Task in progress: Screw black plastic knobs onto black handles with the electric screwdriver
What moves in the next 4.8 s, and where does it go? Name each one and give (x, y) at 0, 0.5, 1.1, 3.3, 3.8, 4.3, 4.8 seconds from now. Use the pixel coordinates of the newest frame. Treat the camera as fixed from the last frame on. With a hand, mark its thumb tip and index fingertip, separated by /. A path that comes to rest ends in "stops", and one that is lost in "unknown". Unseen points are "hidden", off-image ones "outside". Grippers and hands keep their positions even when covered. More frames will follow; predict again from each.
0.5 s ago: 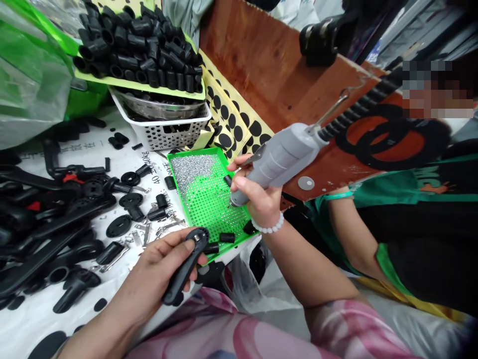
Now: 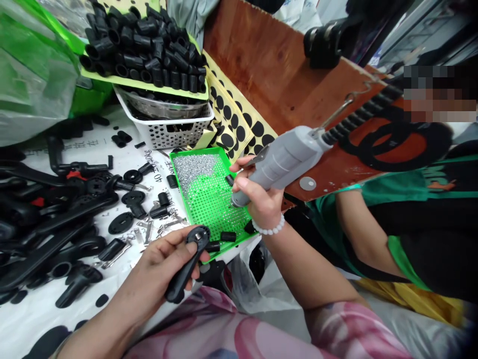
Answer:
gray electric screwdriver: (280, 163) (272, 176) hidden hidden hidden (235, 44) (235, 44)
black plastic handle: hidden hidden hidden hidden hidden (71, 202) (115, 233)
left hand: (203, 242)/(202, 231) (214, 249)/(205, 228) (216, 258)/(211, 231) unknown

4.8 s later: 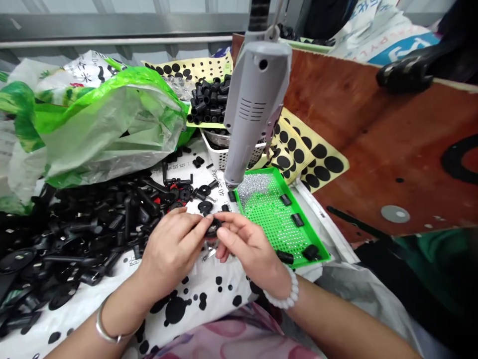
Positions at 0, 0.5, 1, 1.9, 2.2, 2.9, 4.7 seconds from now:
black plastic handle: (205, 229) (190, 246) (167, 248) (137, 257) (141, 255) (164, 246) hidden
black plastic knob with round base: hidden hidden hidden hidden (131, 186) (153, 172) (214, 228)
left hand: (201, 231)/(214, 218) (203, 246)/(212, 227) (175, 249)/(185, 229) (127, 254)/(168, 238) (131, 251)/(171, 238) (167, 249)/(175, 228) unknown
right hand: (217, 231)/(213, 219) (206, 243)/(200, 230) (181, 220)/(179, 218) (155, 181)/(162, 177) (127, 189)/(127, 185) (154, 168)/(156, 168) (211, 230)/(198, 214)

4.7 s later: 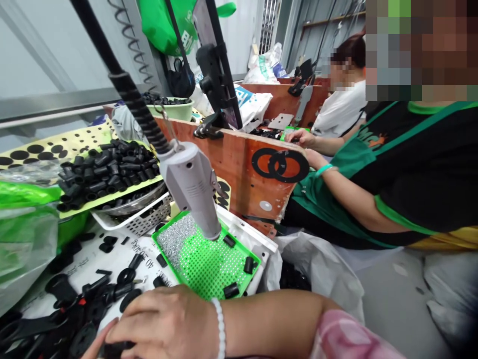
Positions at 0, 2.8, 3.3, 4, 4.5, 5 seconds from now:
black plastic handle: hidden hidden hidden (134, 336) (127, 346) (124, 346)
black plastic knob with round base: (123, 347) hidden (155, 320) (153, 321) (147, 328) (132, 332)
right hand: outside/(92, 348) (143, 338)/(145, 317) (135, 356)/(146, 331) (158, 329)/(149, 306) (154, 338)/(146, 311) (148, 342)/(135, 327)

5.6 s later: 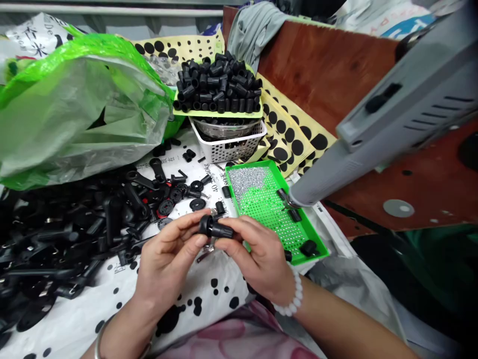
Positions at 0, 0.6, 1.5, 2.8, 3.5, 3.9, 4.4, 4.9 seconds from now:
black plastic handle: (196, 230) (202, 247) (200, 258) (191, 255) (185, 254) (193, 255) (185, 261) (176, 279)
black plastic knob with round base: (217, 228) (220, 240) (219, 246) (210, 251) (213, 249) (213, 254) (209, 257) (199, 269)
left hand: (205, 235)/(204, 215) (223, 249)/(225, 220) (225, 255)/(223, 228) (196, 254)/(206, 246) (204, 263)/(204, 228) (205, 262)/(204, 233) (206, 274)/(202, 238) (203, 286)/(206, 244)
right hand: (219, 240)/(217, 226) (225, 247)/(215, 232) (232, 246)/(214, 243) (225, 250)/(209, 246) (220, 259)/(214, 237) (222, 262)/(216, 242) (217, 267)/(211, 252) (213, 261)/(203, 264)

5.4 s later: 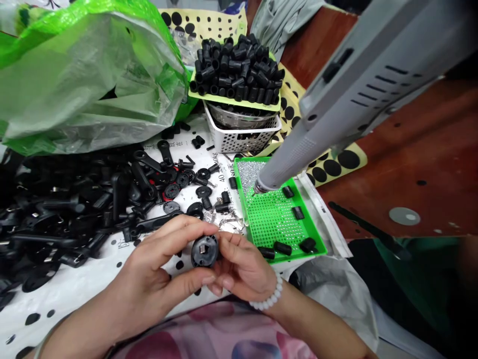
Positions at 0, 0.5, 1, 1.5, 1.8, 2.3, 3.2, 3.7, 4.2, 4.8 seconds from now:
black plastic handle: (187, 257) (187, 242) (186, 249) (182, 248) (181, 245) (175, 246) (185, 242) (187, 238) (189, 236) (140, 228)
black plastic knob with round base: (206, 250) (210, 241) (208, 244) (203, 245) (201, 243) (205, 245) (198, 241) (201, 234) (203, 238) (192, 245)
left hand: (204, 267)/(217, 232) (194, 246)/(203, 217) (191, 253)/(206, 225) (191, 246)/(200, 229) (188, 244)/(194, 238) (181, 240)/(187, 234) (187, 239)/(197, 227) (194, 244)/(201, 221) (192, 243)/(201, 221) (140, 232)/(145, 216)
right hand: (224, 238)/(207, 251) (214, 251)/(211, 232) (217, 247)/(213, 235) (220, 240)/(208, 237) (216, 241)/(204, 238) (206, 258)/(207, 238) (211, 254)/(202, 243) (210, 250)/(203, 236) (208, 249)/(202, 230) (194, 249)/(190, 233)

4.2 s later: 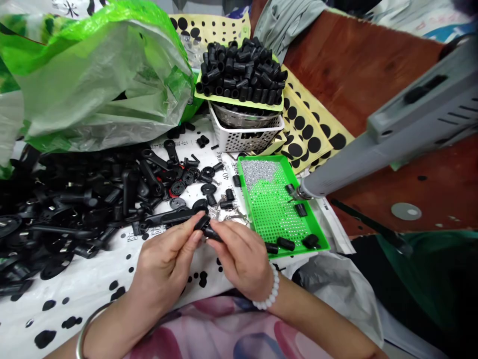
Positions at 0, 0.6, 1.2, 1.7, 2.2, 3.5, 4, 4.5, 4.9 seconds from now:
black plastic handle: (196, 228) (149, 221) (162, 246) (160, 249) (161, 244) (153, 254) (150, 254) (149, 259) (144, 263)
black plastic knob with round base: (209, 229) (198, 238) (179, 237) (176, 237) (177, 238) (177, 243) (178, 242) (175, 246) (174, 250)
left hand: (200, 234)/(207, 214) (150, 224)/(154, 210) (170, 248)/(178, 228) (166, 256)/(176, 227) (166, 250)/(171, 222) (180, 259)/(165, 213) (179, 259)/(163, 212) (176, 260)/(159, 222) (169, 262)/(160, 229)
right hand: (214, 240)/(209, 222) (200, 242)/(196, 227) (180, 242)/(179, 239) (173, 249)/(172, 224) (177, 246)/(171, 231) (190, 247)/(176, 244) (190, 245)/(179, 245) (186, 246)/(179, 251) (180, 250)/(182, 256)

